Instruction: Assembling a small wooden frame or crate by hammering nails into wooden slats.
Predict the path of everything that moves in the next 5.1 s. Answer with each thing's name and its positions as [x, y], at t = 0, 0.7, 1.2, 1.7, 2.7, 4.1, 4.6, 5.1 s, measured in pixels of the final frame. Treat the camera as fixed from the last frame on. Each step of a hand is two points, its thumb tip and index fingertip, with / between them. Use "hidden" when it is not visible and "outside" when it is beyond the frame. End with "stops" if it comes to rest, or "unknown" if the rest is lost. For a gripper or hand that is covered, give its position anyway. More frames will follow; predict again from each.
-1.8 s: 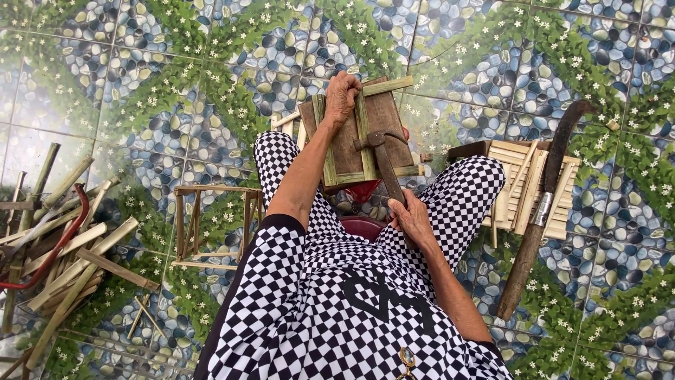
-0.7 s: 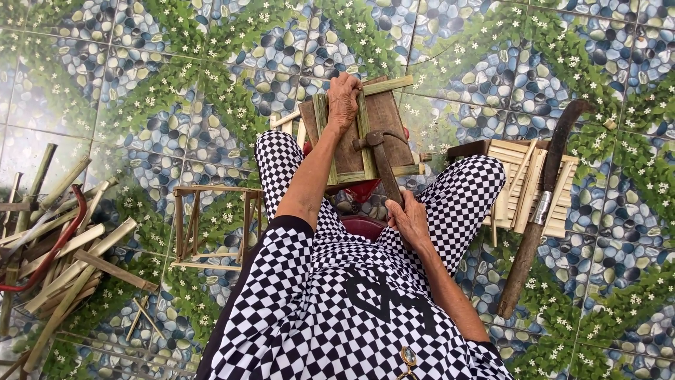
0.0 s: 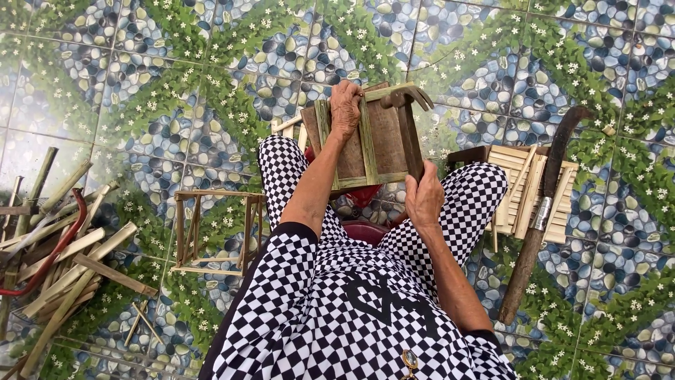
claw hammer with wooden handle: [409, 132] [387, 116] [387, 115] [386, 117] [387, 118] [392, 131] [397, 114] [386, 115]
right hand: [408, 176]/[419, 164] [396, 155]/[405, 139] [396, 156]/[406, 139] [396, 156]/[407, 139] [395, 157]/[406, 140] [390, 156]/[390, 153] [397, 152]/[409, 136] [398, 154]/[405, 135]

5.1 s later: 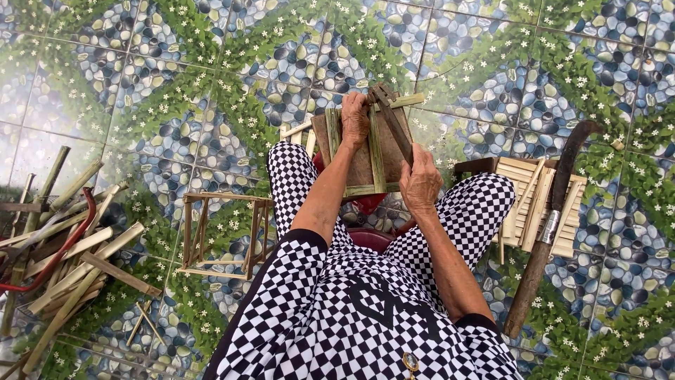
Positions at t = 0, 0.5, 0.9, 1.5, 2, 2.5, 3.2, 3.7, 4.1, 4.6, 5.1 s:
claw hammer with wooden handle: [393, 125] [394, 125] [395, 125] [393, 126] [396, 125] [396, 123] [395, 123] [396, 124] [396, 124] [411, 144] [401, 159]
right hand: [404, 163]/[412, 145] [404, 164]/[412, 146] [405, 163]/[414, 144] [405, 162]/[414, 143] [406, 162]/[414, 143] [408, 160]/[415, 140] [407, 162]/[413, 143] [407, 161]/[415, 142] [406, 161]/[414, 142] [404, 176]/[409, 169] [386, 189]/[400, 172]

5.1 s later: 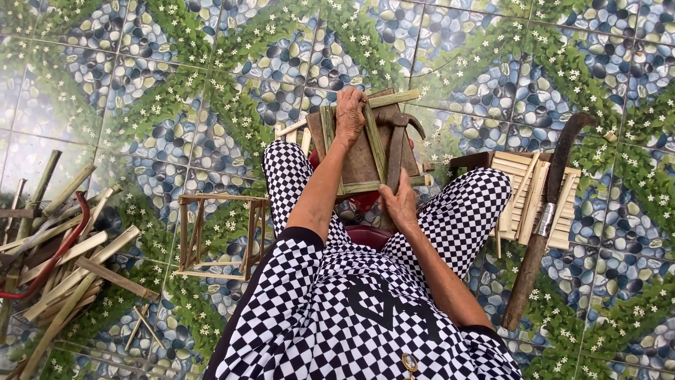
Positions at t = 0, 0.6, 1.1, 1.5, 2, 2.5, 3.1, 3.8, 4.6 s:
right hand: [381, 185]/[396, 168] [400, 193]/[412, 170] [388, 189]/[401, 180] [375, 104]/[374, 102] [365, 98]/[367, 98] [364, 94]/[369, 98] [371, 98]/[367, 101] [370, 100]/[367, 101] [385, 171]/[402, 164]

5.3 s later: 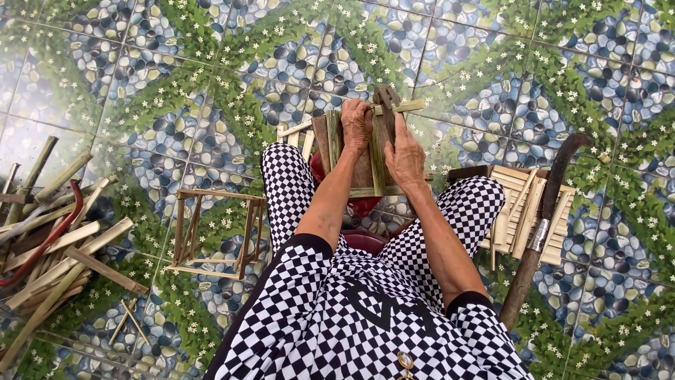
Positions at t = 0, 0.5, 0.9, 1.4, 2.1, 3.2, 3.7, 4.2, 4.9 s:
claw hammer with wooden handle: [391, 129] [392, 127] [391, 125] [393, 122] [394, 120] [398, 116] [396, 126] stops
right hand: [391, 142]/[398, 113] [389, 143]/[396, 113] [390, 137]/[397, 108] [390, 137]/[399, 108] [391, 134]/[398, 104] [393, 130]/[405, 101] [392, 140]/[402, 111] stops

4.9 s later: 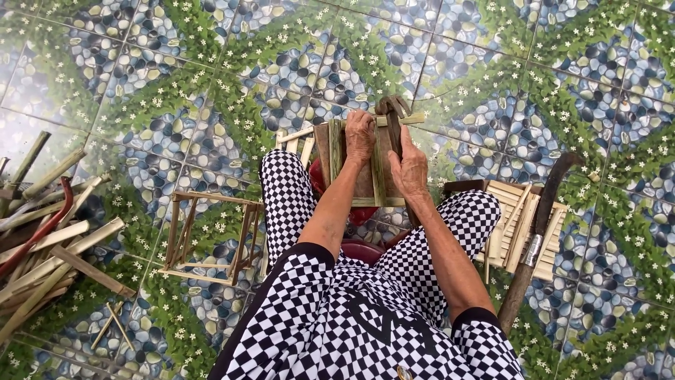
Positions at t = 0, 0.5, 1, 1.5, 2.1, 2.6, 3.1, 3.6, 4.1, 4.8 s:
claw hammer with wooden handle: [395, 137] [397, 134] [395, 136] [398, 131] [403, 126] [408, 160] [405, 159] [398, 138] [397, 126] [399, 129]
right hand: [391, 151]/[402, 125] [392, 149]/[401, 122] [391, 151]/[399, 124] [393, 148]/[402, 121] [397, 138]/[411, 113] [400, 160]/[403, 152] [397, 162]/[400, 150] [393, 150]/[405, 127] [393, 142]/[404, 116] [395, 143]/[406, 118]

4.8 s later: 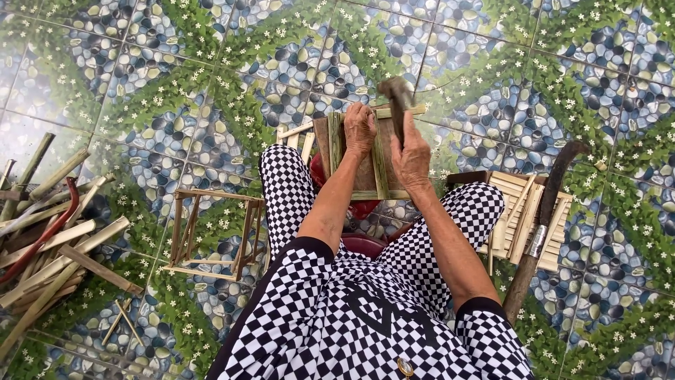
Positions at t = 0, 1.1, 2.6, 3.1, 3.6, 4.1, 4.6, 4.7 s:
claw hammer with wooden handle: [400, 121] [403, 146] [405, 160] stops
right hand: [396, 136]/[406, 111] [396, 150]/[401, 133] [396, 163]/[408, 152] [395, 166]/[412, 151] [373, 161]/[384, 141] stops

